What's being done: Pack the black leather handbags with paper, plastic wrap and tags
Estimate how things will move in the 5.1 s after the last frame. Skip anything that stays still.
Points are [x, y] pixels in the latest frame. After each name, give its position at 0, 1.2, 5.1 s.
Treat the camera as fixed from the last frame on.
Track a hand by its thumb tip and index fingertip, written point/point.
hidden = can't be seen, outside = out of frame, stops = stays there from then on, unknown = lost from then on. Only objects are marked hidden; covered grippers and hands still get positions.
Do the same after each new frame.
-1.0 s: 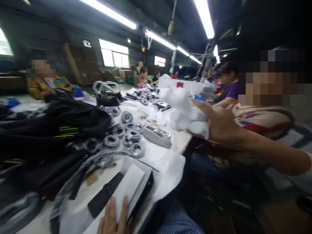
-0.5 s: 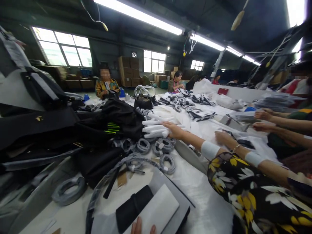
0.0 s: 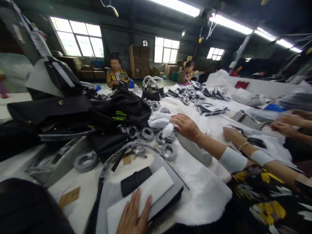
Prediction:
black handbag with wrapped handle: [137, 187] [139, 192] [119, 195]
folded white paper pad: [141, 196] [144, 200] [120, 208]
bundle of folded white paper: [160, 121] [173, 127] [173, 127]
right hand: [172, 127]/[169, 123] outside [169, 230]/[163, 212]

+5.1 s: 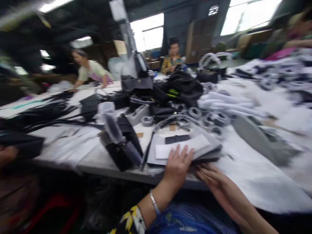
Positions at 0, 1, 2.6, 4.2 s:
black handbag with wrapped handle: [179, 144] [192, 145] [188, 141] [192, 155]
folded white paper pad: [181, 148] [190, 144] [191, 139] [197, 161]
translucent plastic wrap strip: hidden [243, 181] [202, 188] hidden
left hand: [203, 172]/[211, 161] [194, 156]/[200, 141] [191, 153]/[196, 139] [198, 179]/[204, 171]
right hand: [220, 179]/[217, 170] [234, 169]/[232, 169] [200, 158]/[195, 150] unknown

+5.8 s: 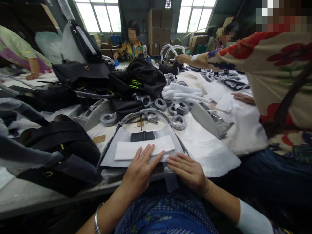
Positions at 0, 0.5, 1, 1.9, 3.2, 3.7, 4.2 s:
translucent plastic wrap strip: [170, 172] [170, 168] [171, 169] [171, 177] [171, 181] [173, 197] [168, 154]
left hand: [150, 166]/[164, 152] [162, 168]/[168, 158] [161, 168]/[167, 157] [165, 165]/[165, 153] [162, 162]/[165, 153] [160, 160]/[166, 151] [159, 161]/[164, 154]
right hand: [177, 169]/[167, 167] [163, 147]/[158, 142] [156, 139]/[159, 139] [175, 169]/[168, 167] [178, 183]/[169, 180] [181, 209]/[168, 202] [170, 154]/[160, 154]

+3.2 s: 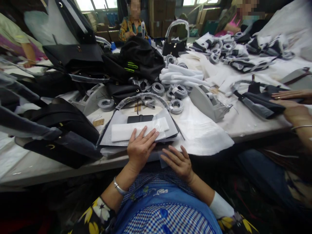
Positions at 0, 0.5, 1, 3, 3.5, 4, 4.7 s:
translucent plastic wrap strip: [164, 158] [163, 168] [160, 133] [160, 131] [161, 129] [160, 130] [160, 132]
left hand: [155, 142]/[159, 133] [154, 139]/[159, 131] [153, 140]/[158, 134] [147, 141]/[158, 132] [147, 140]/[159, 131] [148, 141]/[159, 131] [150, 139]/[157, 132]
right hand: [171, 160]/[162, 157] [169, 177]/[158, 172] [162, 133]/[153, 133] [216, 91]/[221, 95] [234, 110]/[234, 115] [239, 120]/[233, 121] [158, 125]/[158, 126]

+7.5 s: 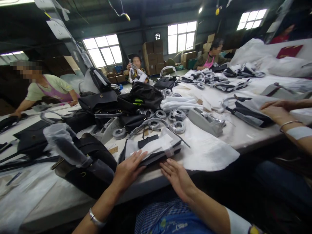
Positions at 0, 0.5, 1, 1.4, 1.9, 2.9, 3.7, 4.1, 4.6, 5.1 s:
black handbag with wrapped handle: [150, 146] [149, 142] [150, 142] [150, 141] [149, 142] [143, 137] [153, 152] [152, 153] [153, 151] [156, 151]
folded white paper pad: [152, 146] [150, 143] [150, 142] [151, 140] [149, 141] [142, 136] [155, 157] [155, 158] [155, 157] [161, 152]
translucent plastic wrap strip: [168, 146] [166, 138] [164, 137] [165, 137] [163, 136] [154, 130] [175, 152] [174, 151] [174, 150] [173, 145]
translucent plastic wrap strip: hidden hidden hidden [189, 151] [168, 185] [159, 186] [141, 146] [138, 143] [134, 140] [139, 156]
left hand: [142, 166]/[146, 153] [147, 164]/[148, 151] [142, 164]/[144, 152] [143, 164]/[144, 152] [143, 163]/[143, 151] [140, 158]/[135, 146] [149, 174]/[158, 167] [151, 173]/[158, 167] stops
right hand: [168, 160]/[166, 160] [154, 157]/[154, 153] [175, 159]/[171, 153] [184, 146]/[183, 148] [170, 174]/[167, 170] [147, 167]/[146, 155] [145, 139]/[148, 141] unknown

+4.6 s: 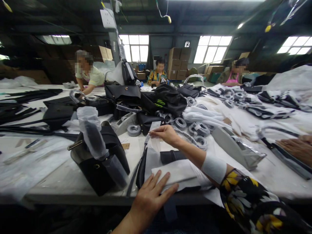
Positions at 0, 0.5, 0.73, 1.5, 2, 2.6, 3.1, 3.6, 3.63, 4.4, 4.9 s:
folded white paper pad: [174, 172] [182, 168] [180, 171] [179, 168] [175, 166] [178, 168] stops
translucent plastic wrap strip: [201, 172] [199, 165] [200, 170] [199, 166] stops
translucent plastic wrap strip: [154, 144] [159, 166] [164, 177] [165, 181] [168, 195] [171, 207] [177, 224] [173, 204] [172, 204] [167, 200] [176, 216]
left hand: [166, 191]/[178, 186] [167, 190]/[176, 184] [167, 192]/[173, 187] [161, 192]/[169, 182] [159, 189]/[169, 181] [162, 190]/[170, 180] [162, 188]/[170, 179] [166, 192]/[169, 177] [166, 193]/[168, 177] [161, 189]/[170, 183] [161, 191]/[169, 183]
right hand: [149, 132]/[149, 133] [163, 174]/[152, 174] [167, 183]/[158, 183] [172, 189]/[168, 185] [155, 163]/[154, 160] [186, 210]/[174, 206] [178, 227]/[169, 223] [172, 186]/[170, 182] [171, 185]/[169, 182] [177, 211]/[169, 208] [179, 207]/[170, 206]

